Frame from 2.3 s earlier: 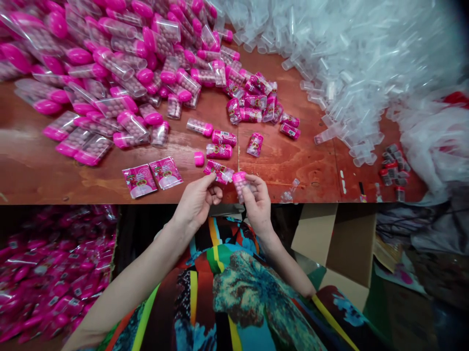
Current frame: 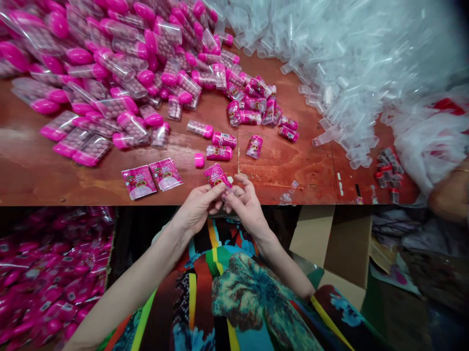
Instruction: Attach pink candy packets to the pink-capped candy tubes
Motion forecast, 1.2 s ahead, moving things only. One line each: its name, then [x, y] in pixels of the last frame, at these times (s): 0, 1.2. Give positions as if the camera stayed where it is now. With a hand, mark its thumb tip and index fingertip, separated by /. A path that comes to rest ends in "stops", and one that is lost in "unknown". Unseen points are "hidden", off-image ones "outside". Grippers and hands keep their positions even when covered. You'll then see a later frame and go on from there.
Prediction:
pink printed candy packet: [216, 176] [197, 200]
pink-capped candy tube: [226, 192] [203, 206]
left hand: [228, 184]/[226, 198] [198, 210]/[197, 185]
right hand: [227, 196]/[233, 180] [207, 217]/[215, 208]

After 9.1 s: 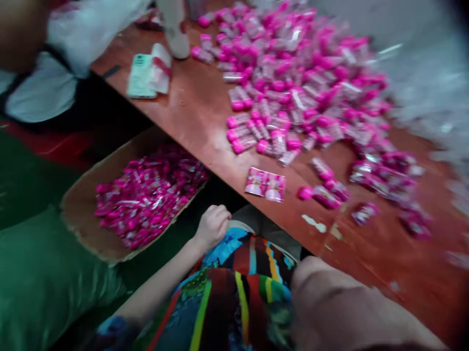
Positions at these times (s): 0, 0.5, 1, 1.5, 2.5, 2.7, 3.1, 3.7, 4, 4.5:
pink printed candy packet: [275, 187] [275, 187] [286, 182] [320, 198] [307, 187] [314, 193] [321, 189] [321, 174] [324, 170] [314, 171]
left hand: [226, 218]/[234, 223] [287, 204]/[301, 190] [288, 200]/[290, 191] [315, 204]/[309, 190] [316, 194]/[296, 197] [331, 202]/[307, 204] [336, 196]/[313, 201] [334, 181]/[314, 186] [330, 175]/[314, 179] [323, 173]/[305, 177]

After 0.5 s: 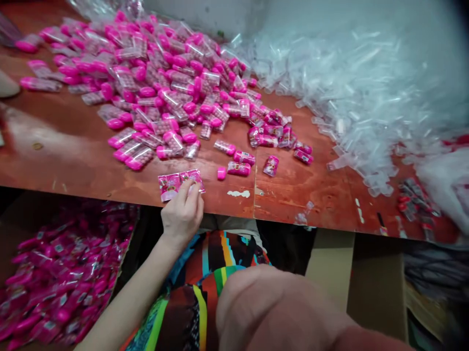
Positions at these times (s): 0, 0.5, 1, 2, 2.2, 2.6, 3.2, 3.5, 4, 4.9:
pink printed candy packet: [191, 180] [193, 180] [217, 180] [201, 177] [210, 179] [213, 173] [210, 161] [210, 157] [204, 161] [195, 161]
left hand: [200, 198]/[204, 181] [201, 194]/[203, 184] [214, 187]/[209, 177] [207, 180]/[200, 189] [217, 181]/[210, 190] [220, 173]/[214, 185] [217, 162]/[210, 172] [213, 158]/[207, 167] [207, 159]/[200, 168] [195, 157]/[188, 164]

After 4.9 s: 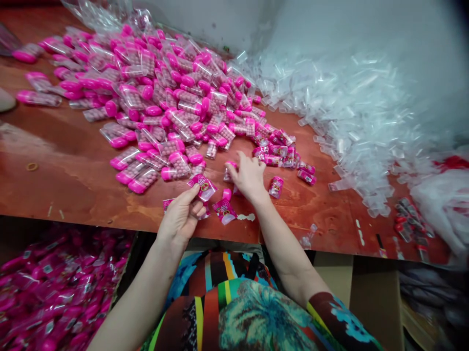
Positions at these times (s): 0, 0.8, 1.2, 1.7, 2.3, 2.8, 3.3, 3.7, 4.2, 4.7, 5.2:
pink printed candy packet: [203, 187] [202, 185] [206, 191] [206, 194] [205, 195] [210, 192] [212, 193] [216, 193] [215, 189] [220, 195] [228, 202]
pink-capped candy tube: [230, 172] [224, 198] [224, 204] [226, 208] [224, 204] [224, 208] [225, 210] [225, 205] [227, 204] [230, 205] [232, 207]
left hand: [204, 185]/[197, 192] [200, 185]/[196, 195] [215, 189]/[211, 201] [225, 199]/[219, 209] [219, 195]/[223, 204] [225, 197]/[224, 215] [228, 201]/[225, 219] [230, 202]/[228, 214] [231, 204]/[229, 217] [236, 207]/[232, 218] [238, 209]/[231, 223]
right hand: [231, 163]/[237, 152] [223, 198]/[227, 186] [223, 204]/[230, 190] [227, 208]/[229, 193] [225, 211]/[225, 188] [228, 211]/[226, 197] [228, 206]/[225, 193] [230, 206]/[228, 193] [229, 214]/[233, 188] unknown

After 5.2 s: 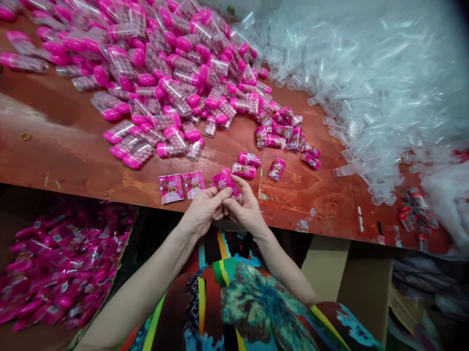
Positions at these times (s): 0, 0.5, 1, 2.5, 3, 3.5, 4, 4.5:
pink printed candy packet: [225, 182] [253, 186] [293, 190] stops
pink-capped candy tube: [229, 186] [253, 186] [293, 190] stops
pink printed candy packet: hidden [222, 189] [219, 189] [232, 164] [227, 170] [178, 161] [158, 154] [178, 162]
pink-capped candy tube: [195, 149] [195, 149] [195, 149] [195, 149] [195, 149] [195, 149] [212, 152] [207, 175]
small pink cap: hidden [225, 174] [225, 174] [315, 190] [312, 195] stops
left hand: [233, 186]/[225, 200] [242, 205]/[245, 218] [216, 198]/[216, 202] [236, 171]/[222, 180] [234, 172]/[224, 181] [188, 165]/[182, 179] [169, 159]/[161, 171] [187, 161]/[183, 167]
right hand: [224, 199]/[228, 177] [255, 197]/[253, 179] [228, 190]/[230, 191] [286, 173]/[287, 164] [231, 171]/[230, 161] [208, 152]/[206, 150] [204, 152]/[206, 140] [200, 173]/[208, 161]

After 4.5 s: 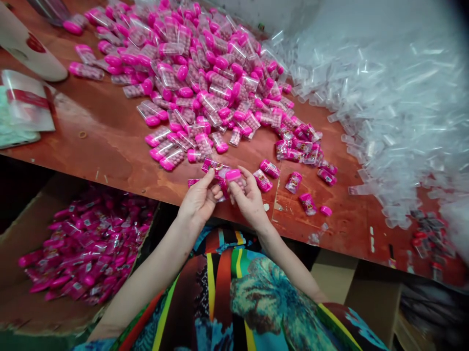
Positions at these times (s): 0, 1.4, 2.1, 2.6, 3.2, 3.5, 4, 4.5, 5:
pink printed candy packet: [213, 170] [228, 173] [224, 175] [233, 181] [286, 176] [306, 169] stops
pink-capped candy tube: [234, 182] [239, 193] [239, 198] [239, 191] [286, 176] [306, 169] stops
pink printed candy packet: [218, 186] [218, 186] [218, 186] [218, 186] [218, 186] [219, 189] [220, 184] [225, 181] [215, 168]
left hand: [219, 168]/[214, 174] [236, 179]/[231, 187] [240, 182]/[232, 194] [247, 187]/[240, 205] [246, 197]/[247, 206] [215, 189]/[217, 197] [225, 191]/[218, 195] [237, 181]/[227, 195] [220, 170]/[209, 183]
right hand: [230, 181]/[235, 169] [232, 195]/[239, 176] [243, 193]/[240, 182] [245, 189]/[243, 181] [284, 186]/[290, 173] [230, 195]/[228, 182] [227, 192]/[222, 186] [238, 180]/[233, 175] [240, 142]/[234, 135]

